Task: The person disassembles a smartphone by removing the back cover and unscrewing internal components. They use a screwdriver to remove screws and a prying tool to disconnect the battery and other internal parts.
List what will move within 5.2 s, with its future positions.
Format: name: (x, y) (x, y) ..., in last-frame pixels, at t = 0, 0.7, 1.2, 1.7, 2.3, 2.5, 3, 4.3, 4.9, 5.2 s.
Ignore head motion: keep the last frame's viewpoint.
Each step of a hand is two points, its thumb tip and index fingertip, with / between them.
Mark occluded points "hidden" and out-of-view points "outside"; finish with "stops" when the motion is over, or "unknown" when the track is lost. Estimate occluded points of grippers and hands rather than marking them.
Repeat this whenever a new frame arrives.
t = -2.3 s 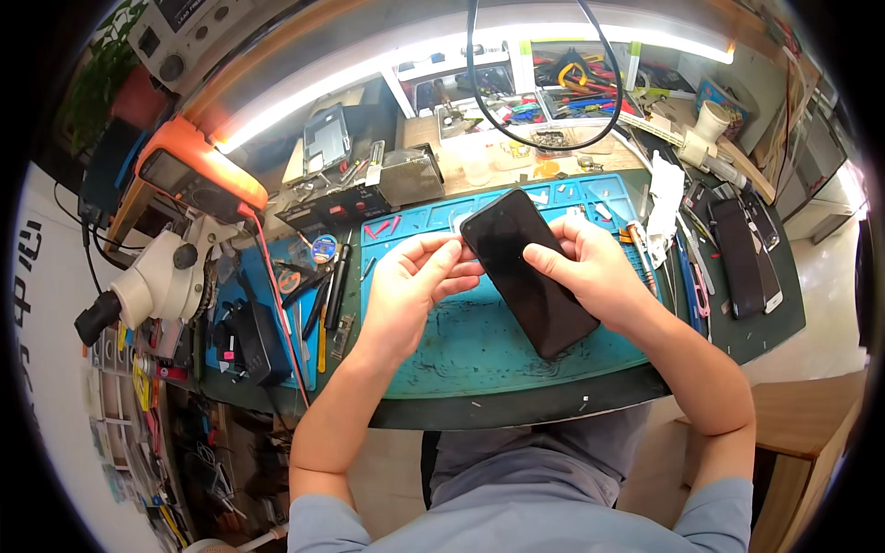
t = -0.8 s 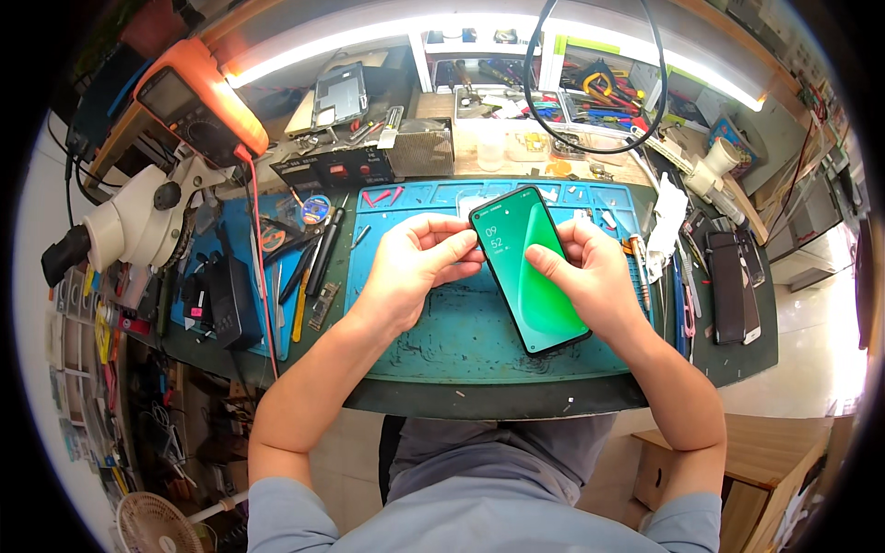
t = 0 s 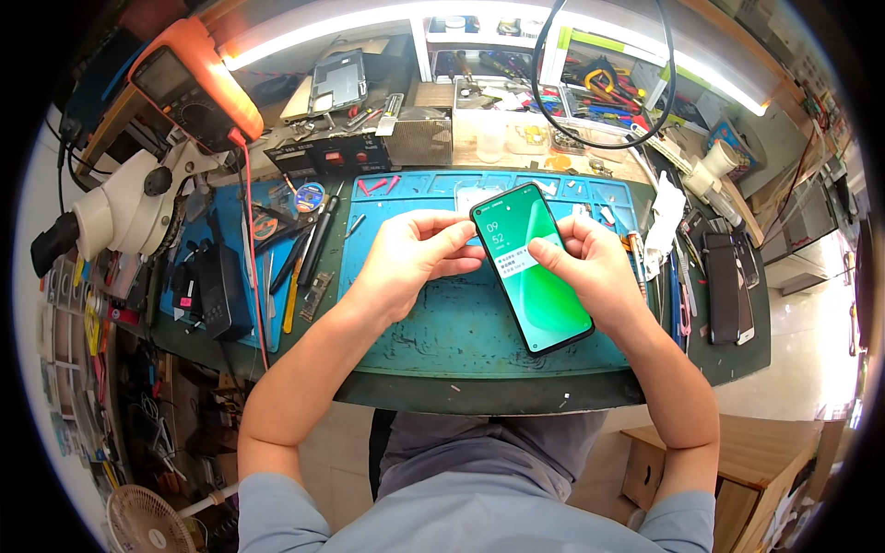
smartphone: (531, 268) (558, 250) (584, 223) (579, 224) (480, 212) (447, 242) (536, 268) (514, 261) stops
black phone midframe: hidden hidden hidden hidden hidden hidden (537, 248) (519, 241) stops
SIM card tray: (472, 228) (465, 215) (479, 197) stops
razor blade: hidden hidden hidden hidden (571, 235) (571, 235) (572, 222) (604, 256) (597, 259) (579, 258)
left hand: (468, 223)/(477, 222) (464, 219)/(469, 221) (475, 191)/(469, 186) (473, 188)/(470, 181) (401, 197)/(410, 160) (417, 193)/(410, 155) (549, 272)/(536, 203) (526, 263)/(513, 225) (534, 264)/(525, 223) (533, 265)/(526, 225)
right hand: (532, 245)/(541, 251) (558, 218)/(562, 223) (587, 192)/(586, 194) (584, 194)/(581, 191) (589, 205)/(584, 225) (610, 211)/(613, 211) (578, 225)/(580, 216) (579, 257)/(598, 249) (576, 263)/(594, 256) (580, 268)/(591, 254)

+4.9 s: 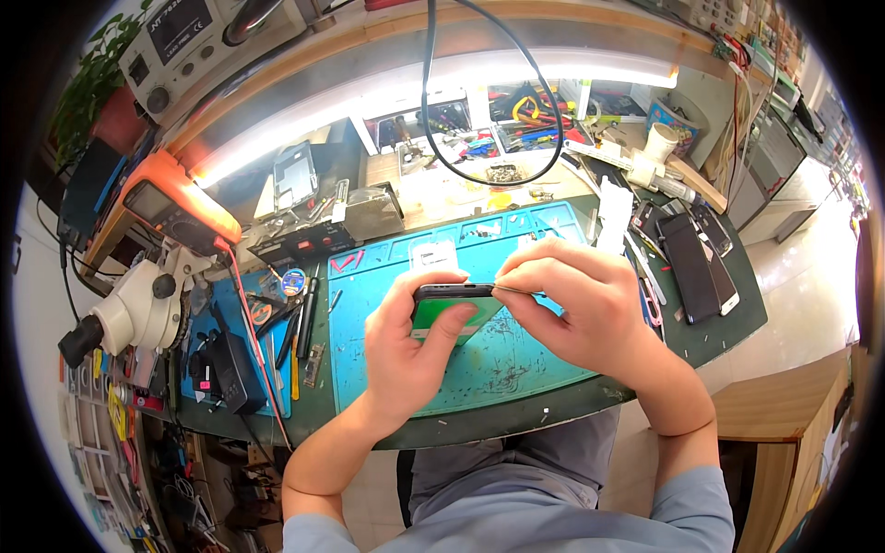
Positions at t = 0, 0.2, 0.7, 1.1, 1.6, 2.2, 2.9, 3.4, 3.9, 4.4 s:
smartphone: (455, 307) (453, 307) (448, 321) (453, 333) (452, 361) (459, 363) (464, 358) (449, 368) (392, 311) (477, 315)
black phone midframe: (455, 290) (453, 290) (448, 314) (453, 330) (452, 359) (458, 361) (464, 357) (448, 367) (389, 308) (477, 315)
razor blade: (512, 290) (496, 293) (490, 320) (490, 337) (485, 380) (498, 389) (503, 389) (466, 398) (524, 340) (559, 300)
left hand: (470, 305)/(456, 273) (469, 306)/(457, 275) (470, 324)/(454, 292) (474, 334)/(459, 305) (465, 370)/(445, 314) (468, 377)/(433, 303) (454, 364)/(455, 320) (413, 362)/(436, 347) (478, 388)/(498, 357) (525, 380)/(474, 279)
right hand: (504, 296)/(513, 287) (510, 299)/(510, 286) (512, 328)/(505, 308) (505, 333)/(508, 322) (496, 383)/(509, 373) (494, 386)/(513, 382) (497, 383)/(512, 381) (486, 394)/(487, 389) (531, 277)/(533, 259) (479, 266)/(447, 314)

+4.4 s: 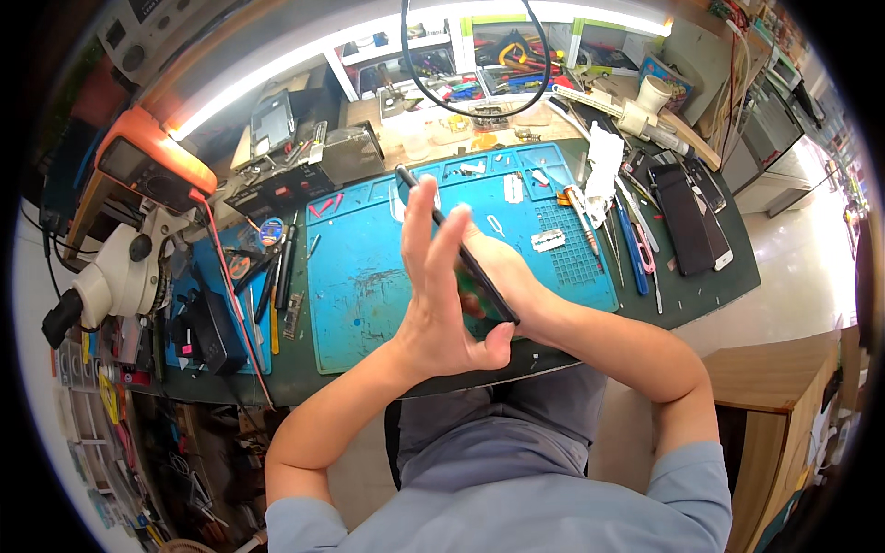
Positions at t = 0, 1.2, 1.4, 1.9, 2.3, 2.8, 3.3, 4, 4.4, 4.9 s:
smartphone: (460, 252) (471, 237) (469, 238) (462, 242) (458, 247) (459, 250) (456, 253) (455, 253) (456, 255) (447, 271)
black phone midframe: (460, 252) (471, 237) (469, 238) (462, 242) (458, 247) (459, 250) (456, 253) (455, 253) (456, 255) (447, 271)
left hand: (512, 322)/(456, 209) (487, 310)/(438, 195) (489, 308)/(435, 195) (473, 287)/(424, 191) (464, 270)/(400, 177) (470, 273)/(399, 174) (451, 265)/(394, 172) (442, 248)/(402, 167) (437, 244)/(398, 165) (389, 215)/(386, 192)
right hand: (462, 202)/(429, 254) (483, 192)/(455, 253) (483, 191)/(458, 259) (474, 201)/(444, 262) (468, 204)/(448, 275) (465, 207)/(455, 284) (464, 207)/(444, 279) (459, 207)/(452, 274) (460, 210)/(441, 278) (449, 222)/(431, 279)

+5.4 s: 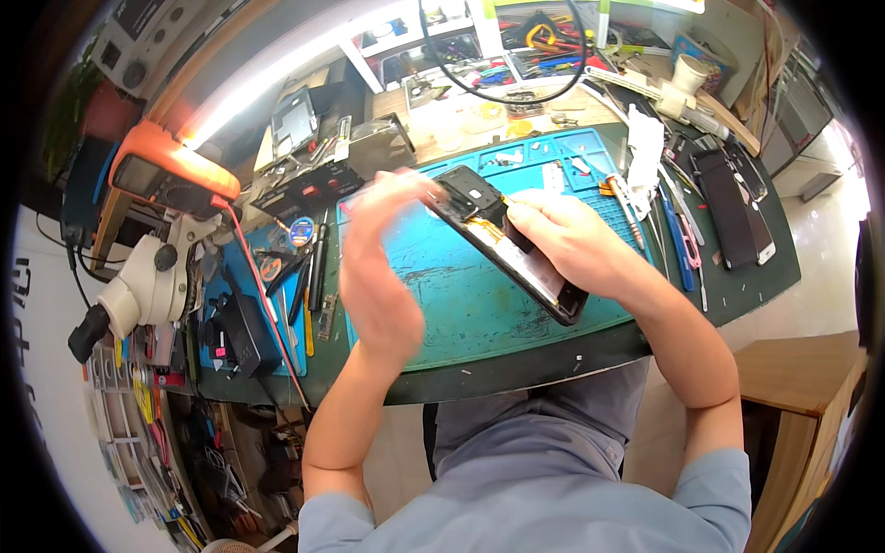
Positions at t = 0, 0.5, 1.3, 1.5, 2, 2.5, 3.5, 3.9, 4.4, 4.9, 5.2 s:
smartphone: (509, 246) (475, 235) (452, 282) (450, 291) (429, 304) (410, 309) (438, 303) (476, 247) (512, 229) (515, 225) (512, 222)
black phone midframe: (506, 246) (467, 228) (431, 283) (425, 294) hidden hidden (414, 298) (447, 246) (506, 229) (508, 224) (506, 222)
left hand: (430, 252)/(428, 195) (475, 269)/(447, 268) (412, 340)/(419, 232) (406, 339)/(428, 229) (391, 300)/(412, 245) (350, 277)/(367, 275) (383, 371)/(421, 323) (428, 342)/(453, 280) (473, 315)/(489, 262) (478, 299)/(481, 276) (483, 292)/(485, 255)
right hand: (507, 213)/(503, 238) (510, 250)/(503, 173) (454, 323)/(434, 212) (448, 329)/(443, 227) (438, 340)/(438, 240) (421, 350)/(407, 269) (471, 266)/(495, 210) (472, 263)/(503, 157) (478, 238)/(535, 130) (479, 237)/(518, 137) (488, 223)/(518, 139)

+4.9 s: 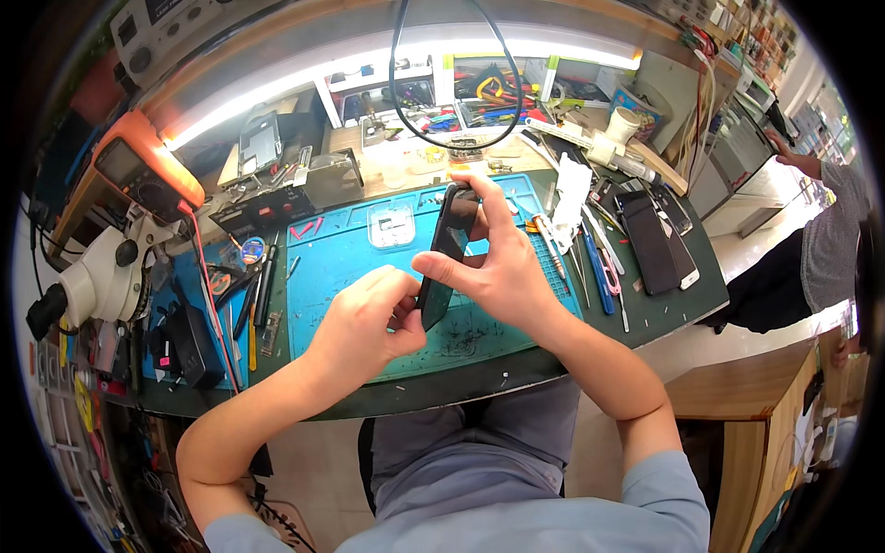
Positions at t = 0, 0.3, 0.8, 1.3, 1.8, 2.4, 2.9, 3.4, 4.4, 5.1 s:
smartphone: (448, 254) (446, 251) (442, 259) (428, 258) (428, 263) (425, 272) (442, 257) (460, 249) (443, 268) (452, 269)
black phone midframe: (442, 253) (441, 251) (437, 260) (416, 259) (418, 264) (415, 273) (435, 258) (462, 248) (436, 273) (436, 278)
left hand: (413, 321)/(416, 299) (418, 313)/(421, 279) (416, 297)/(415, 277) (406, 292)/(396, 254) (411, 266)/(431, 181) (411, 226)/(428, 188) (402, 170)/(409, 146) (385, 195)/(404, 191) (435, 236)/(413, 190) (436, 242)/(413, 190)
right hand: (417, 261)/(457, 179) (425, 249)/(457, 181) (432, 239)/(459, 177) (419, 301)/(443, 171) (426, 302)/(447, 170) (427, 305)/(449, 176) (448, 283)/(442, 178) (498, 250)/(422, 208) (452, 289)/(428, 210) (438, 283)/(428, 210)

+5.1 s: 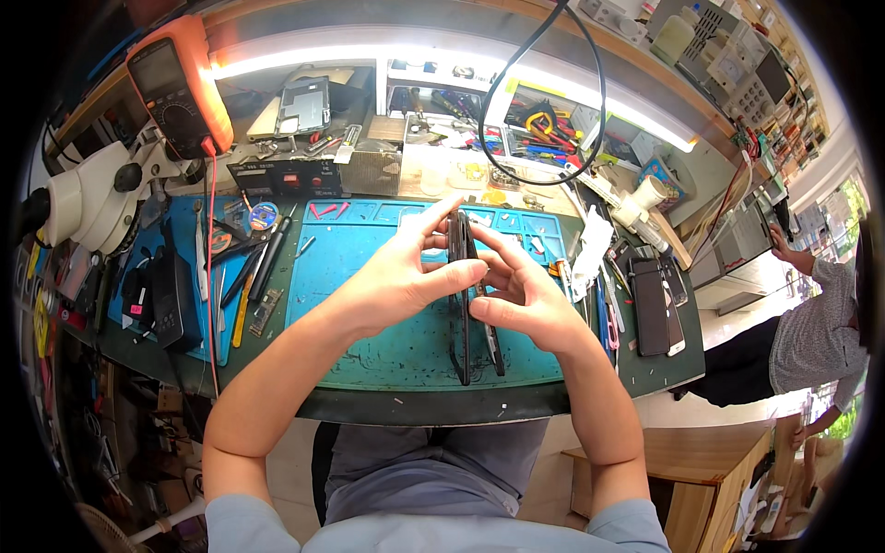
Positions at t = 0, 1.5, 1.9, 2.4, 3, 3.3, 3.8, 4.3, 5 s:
smartphone: (480, 293) (438, 311) stops
black phone midframe: (460, 297) (435, 311) (432, 304) (440, 366) (428, 375) stops
left hand: (481, 264)/(456, 203) (393, 343)/(420, 260) (390, 354)/(424, 258) (414, 450)/(427, 432) (474, 496)/(477, 479) (451, 475)/(458, 459) (444, 469)/(450, 453) stops
right hand: (471, 304)/(467, 228) (476, 291)/(478, 281) (478, 289)/(478, 276) (490, 387)/(492, 371) (484, 315)/(473, 301) (468, 312)/(462, 301) (470, 309)/(466, 300) (455, 326)/(446, 315) (449, 330)/(427, 324)

